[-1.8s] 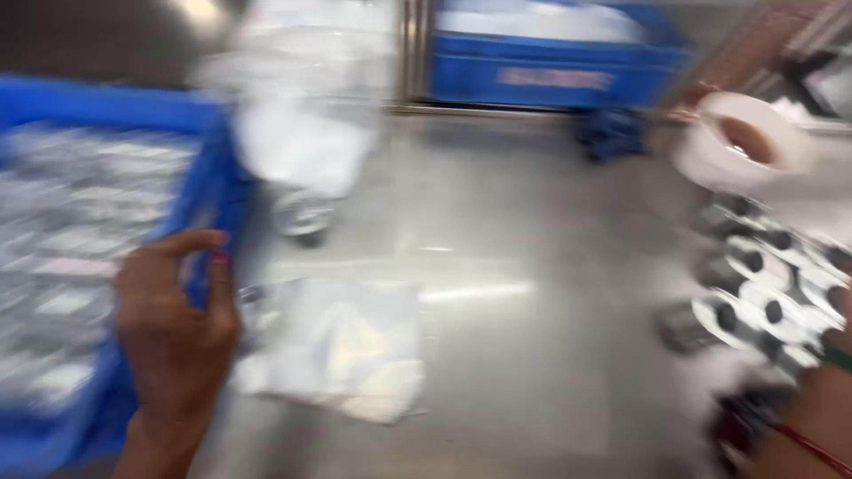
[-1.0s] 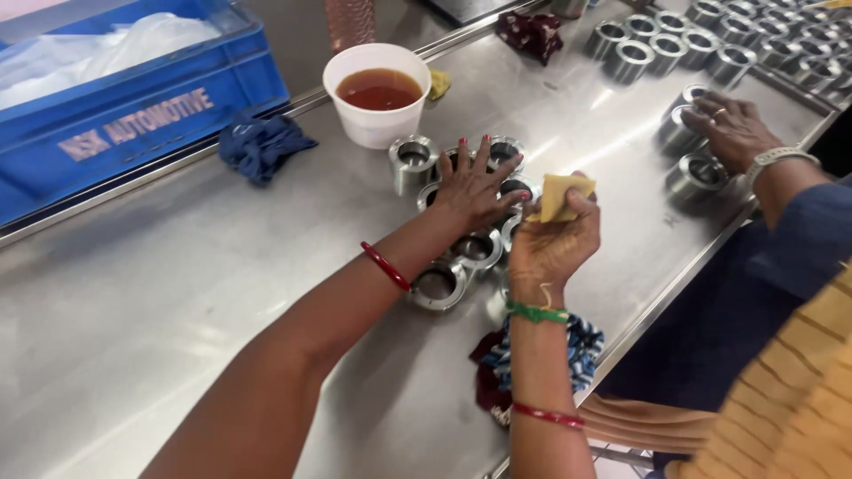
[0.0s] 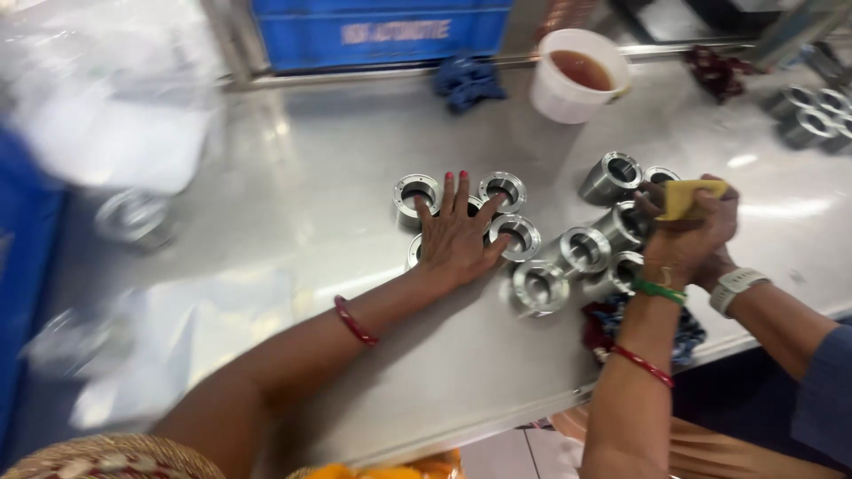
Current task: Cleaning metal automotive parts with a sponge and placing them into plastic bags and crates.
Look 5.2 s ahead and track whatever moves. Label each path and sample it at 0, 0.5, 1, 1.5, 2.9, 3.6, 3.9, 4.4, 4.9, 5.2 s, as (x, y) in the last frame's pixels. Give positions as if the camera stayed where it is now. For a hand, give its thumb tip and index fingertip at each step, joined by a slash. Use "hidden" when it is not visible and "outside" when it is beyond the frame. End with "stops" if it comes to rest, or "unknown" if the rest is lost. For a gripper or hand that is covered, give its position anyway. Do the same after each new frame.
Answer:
yellow sponge: (690, 200) (518, 294) (375, 322) (435, 314) (508, 357) (448, 351) (513, 365) (416, 345) (547, 372) (546, 400)
steel ring part: (417, 198) (359, 282) (352, 295) (329, 277) (229, 168) stops
steel ring part: (423, 250) (248, 212) stops
steel ring part: (469, 210) (400, 275) (400, 275) (400, 275) (405, 263) (396, 345) (365, 180) stops
steel ring part: (501, 193) (400, 234) (400, 234) (400, 234) (400, 234) (400, 234) (443, 225) (391, 372) (389, 279) (352, 227)
steel ring part: (514, 238) (288, 332) (288, 332) (288, 332) (288, 332) (288, 332) (288, 332) (288, 332) (288, 332) (398, 342)
left hand: (506, 240)/(498, 192) (352, 313)/(401, 246) (375, 284)/(379, 266) (363, 309)/(367, 246) (387, 287)/(415, 221) (409, 374)/(437, 315) (432, 237)/(451, 197) (436, 357)/(430, 331) (417, 315)/(438, 262) (486, 360)/(508, 293)
right hand: (702, 194)/(704, 181) (532, 274)/(554, 247) (382, 315)/(420, 247) (447, 313)/(456, 263) (511, 353)/(540, 312) (460, 362)/(462, 305) (522, 369)/(554, 325) (443, 380)/(455, 311) (544, 391)/(572, 344) (557, 390)/(587, 353)

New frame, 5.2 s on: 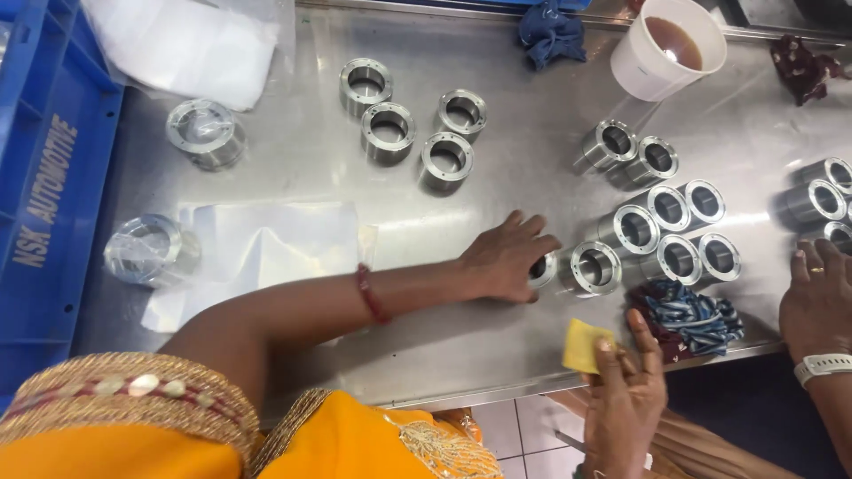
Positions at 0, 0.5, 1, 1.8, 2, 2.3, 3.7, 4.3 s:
yellow sponge: (586, 347) (552, 326) (604, 353) (625, 379) (624, 377) (636, 382) (633, 335) (512, 268)
steel ring part: (538, 266) (445, 285) (443, 305) (601, 321) (589, 310) (550, 342) stops
steel ring part: (594, 267) (594, 267) (594, 267) (594, 267) (594, 267) (594, 233) (485, 135) (485, 135)
steel ring part: (608, 145) (608, 145) (608, 145) (608, 145) (608, 145) (608, 145) (600, 156) (561, 260)
left hand: (528, 308)/(554, 248) (453, 321)/(473, 227) (435, 351)/(474, 251) (590, 358)/(621, 280) (580, 346)/(605, 277) (580, 308)/(597, 232) (582, 187)/(617, 138) (545, 308)/(559, 248)
right hand: (601, 338)/(629, 309) (563, 341)/(585, 295) (619, 367)/(646, 335) (640, 394)/(667, 365) (641, 392)/(666, 362) (650, 393)/(676, 366) (654, 328)/(670, 308) (545, 291)/(565, 223)

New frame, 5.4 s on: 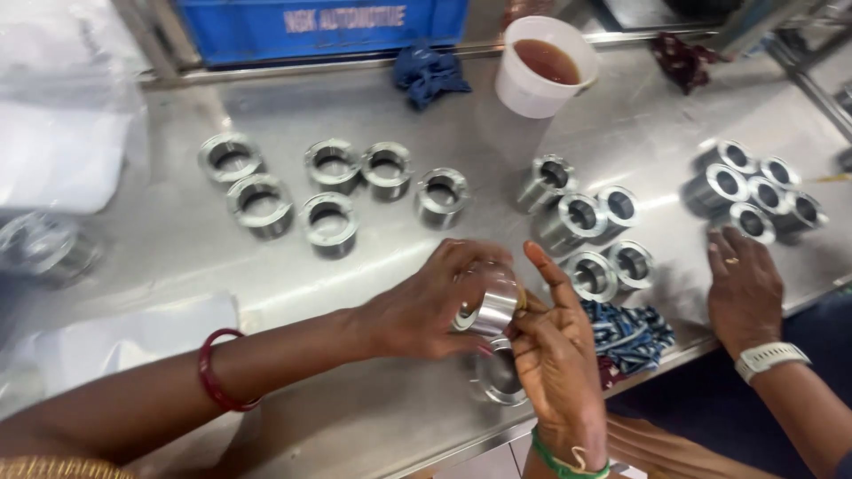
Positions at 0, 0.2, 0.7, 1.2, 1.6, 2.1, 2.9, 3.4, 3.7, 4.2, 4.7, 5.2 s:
yellow sponge: (519, 301) (486, 290) (607, 331) (566, 167) (528, 16) (591, 13) (717, 167) (639, 210) (610, 236) (628, 256) (659, 293) (592, 257)
steel ring part: (502, 371) (502, 371) (502, 371) (502, 371) (502, 371) (502, 371) (502, 371) (502, 371) (502, 371) (497, 276) (624, 257) (640, 268)
steel ring part: (386, 169) (386, 169) (386, 169) (247, 77) (200, 49) (187, 38) (198, 59) (203, 69) stops
steel ring part: (441, 196) (441, 196) (441, 196) (297, 116) (224, 105) (223, 92) (244, 106) stops
steel ring part: (489, 305) (501, 297) (493, 178) (361, 99) (273, 72) (254, 51) (260, 67) stops
steel ring part: (547, 180) (547, 180) (547, 180) (547, 180) (547, 180) (547, 180) (543, 159) (440, 168) (331, 188) (303, 189) stops
steel ring part: (576, 218) (576, 218) (576, 218) (576, 218) (576, 218) (576, 218) hidden hidden (395, 203) (355, 211) stops
steel ring part: (615, 208) (615, 208) (615, 208) (615, 208) hidden hidden (612, 178) (524, 170) (419, 168) (386, 163) stops
steel ring part: (590, 275) (590, 275) (590, 275) (590, 275) (590, 275) (590, 275) (580, 255) (511, 245) (421, 252) (390, 252) stops
steel ring part: (630, 265) (630, 265) (630, 265) hidden hidden hidden (631, 225) (545, 208) (450, 208) (425, 199) stops
blue striped and maroon cloth: (626, 341) (626, 341) (626, 341) (626, 341) (626, 341) (626, 341) (626, 341) (626, 341) (626, 341) (626, 341) (626, 341) (568, 311)
left hand: (500, 347)/(509, 255) (496, 337)/(506, 257) (506, 207)/(492, 157) (380, 107)/(342, 71) (310, 80)/(264, 38) (300, 64)/(259, 22) (590, 247)/(628, 220) (513, 238)/(533, 204) (428, 258)/(443, 208) (498, 305)/(532, 240) (609, 280)/(652, 217) (548, 324)/(557, 296)

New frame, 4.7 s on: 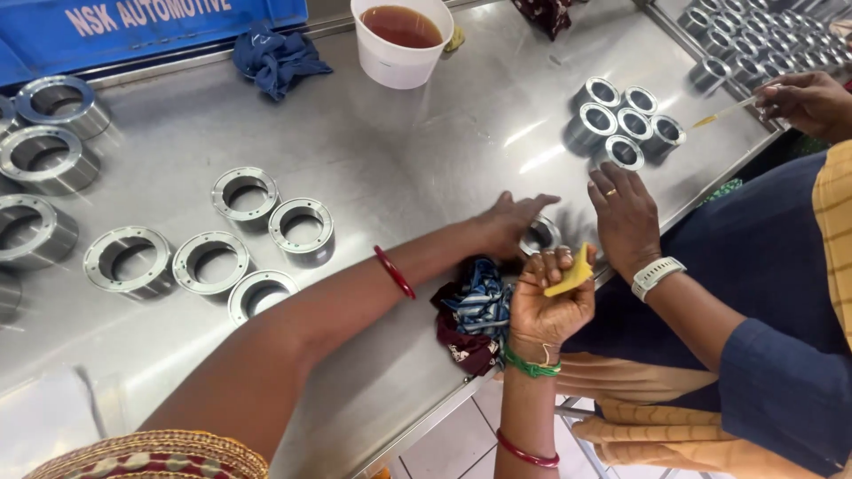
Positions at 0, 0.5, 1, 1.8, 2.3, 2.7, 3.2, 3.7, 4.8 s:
yellow sponge: (571, 275) (497, 256) (474, 269) (205, 414) (271, 365) (315, 374) (219, 422) (353, 366) (467, 267)
steel ring part: (538, 237) (555, 244) (555, 244) (555, 244) (555, 244) (555, 244) (555, 244) hidden hidden
steel ring part: (129, 261) (129, 261) (129, 261) (159, 433) (162, 331) (121, 132) stops
steel ring part: (212, 265) (212, 265) (212, 265) (212, 265) (212, 265) (233, 256) (227, 386) (137, 287) (108, 234)
steel ring part: (262, 298) (262, 298) (262, 298) (262, 298) (262, 298) (262, 298) (262, 298) (262, 298) (272, 369)
blue striped and maroon cloth: (473, 314) (473, 339) (411, 387) stops
left hand: (524, 269)/(553, 195) (461, 345)/(465, 313) (302, 301)/(285, 253) (176, 414)/(210, 359) (178, 374)/(166, 295) (205, 287)/(219, 209) (223, 377)/(251, 346) (200, 318)/(197, 251) (298, 385)/(280, 342)
right hand: (599, 198)/(592, 182) (503, 258)/(508, 229) (473, 267)/(493, 241) (206, 435)/(173, 349) (283, 369)/(276, 310) (328, 387)/(336, 315) (242, 412)/(220, 325) (356, 380)/(359, 334) (474, 271)/(494, 217)

